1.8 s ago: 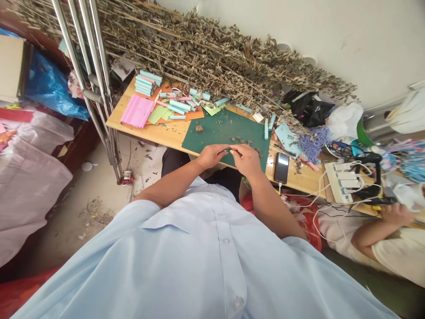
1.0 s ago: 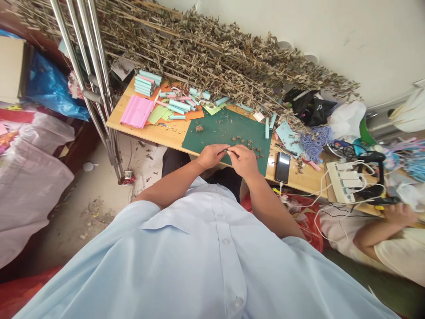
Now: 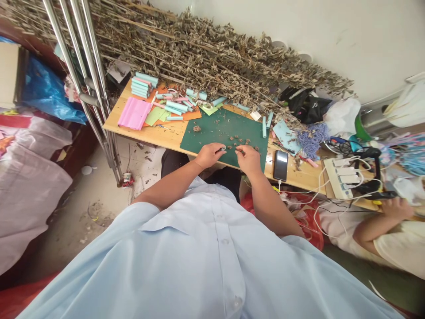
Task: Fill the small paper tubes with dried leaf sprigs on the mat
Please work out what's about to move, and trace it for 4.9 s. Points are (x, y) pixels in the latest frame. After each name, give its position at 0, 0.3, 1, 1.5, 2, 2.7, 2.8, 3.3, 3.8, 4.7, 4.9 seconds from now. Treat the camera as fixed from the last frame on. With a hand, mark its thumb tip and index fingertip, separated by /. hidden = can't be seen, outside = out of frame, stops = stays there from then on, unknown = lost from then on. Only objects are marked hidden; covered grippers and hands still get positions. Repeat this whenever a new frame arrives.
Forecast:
right hand: (238, 151)/(235, 149) (232, 150)/(226, 144) (231, 146)/(228, 146) (227, 149)/(224, 148) (227, 149)/(224, 149) (227, 150)/(222, 152) (227, 150)/(222, 153) (228, 145)/(226, 142) (226, 152)/(222, 145) (224, 150)/(221, 151) (223, 151)/(222, 151)

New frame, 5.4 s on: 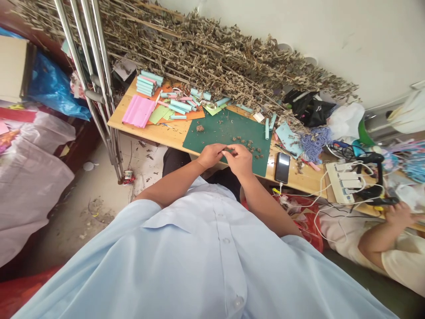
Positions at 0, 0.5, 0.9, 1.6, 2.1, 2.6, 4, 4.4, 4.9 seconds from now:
right hand: (225, 151)/(226, 149) (226, 149)/(226, 150) (227, 148)/(229, 148) (225, 154)/(225, 153) (245, 147)/(242, 146) (238, 146)/(236, 146) (230, 149)/(227, 150) (228, 152)/(224, 152) (233, 151)/(230, 149)

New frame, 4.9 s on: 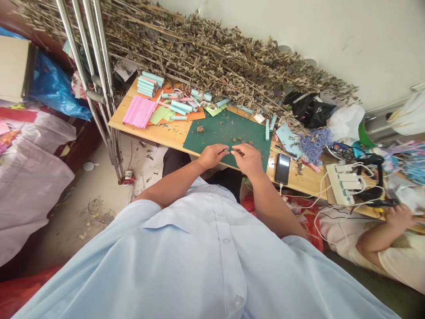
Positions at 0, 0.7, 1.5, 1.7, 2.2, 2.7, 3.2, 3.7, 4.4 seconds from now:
right hand: (234, 151)/(231, 149) (243, 152)/(239, 149) (231, 150)/(228, 150) (230, 150)/(226, 151) (230, 150)/(225, 151) (230, 150)/(226, 152) (227, 152)/(224, 152) (229, 153)/(225, 154) (232, 152)/(230, 151)

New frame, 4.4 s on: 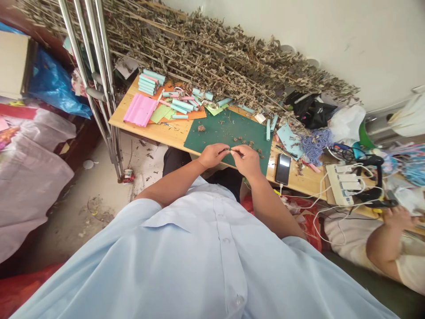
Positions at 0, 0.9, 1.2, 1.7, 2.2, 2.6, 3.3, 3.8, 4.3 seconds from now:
right hand: (233, 151)/(231, 151) (229, 153)/(227, 148) (228, 150)/(226, 152) (227, 147)/(230, 148) (228, 154)/(225, 153) (226, 151)/(225, 152) (249, 157)/(249, 154) (248, 156)/(244, 156) (230, 148)/(226, 149)

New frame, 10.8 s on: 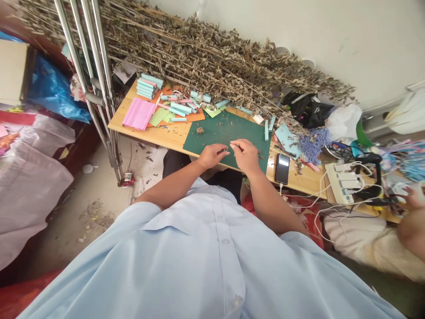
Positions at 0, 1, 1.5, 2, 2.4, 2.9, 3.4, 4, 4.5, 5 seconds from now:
right hand: (234, 145)/(230, 145) (230, 151)/(227, 151) (230, 152)/(227, 153) (229, 151)/(228, 152) (230, 153)/(228, 151) (227, 152)/(230, 147) (227, 153)/(229, 146) (230, 152)/(228, 150) (229, 154)/(224, 154) (225, 154)/(224, 154)

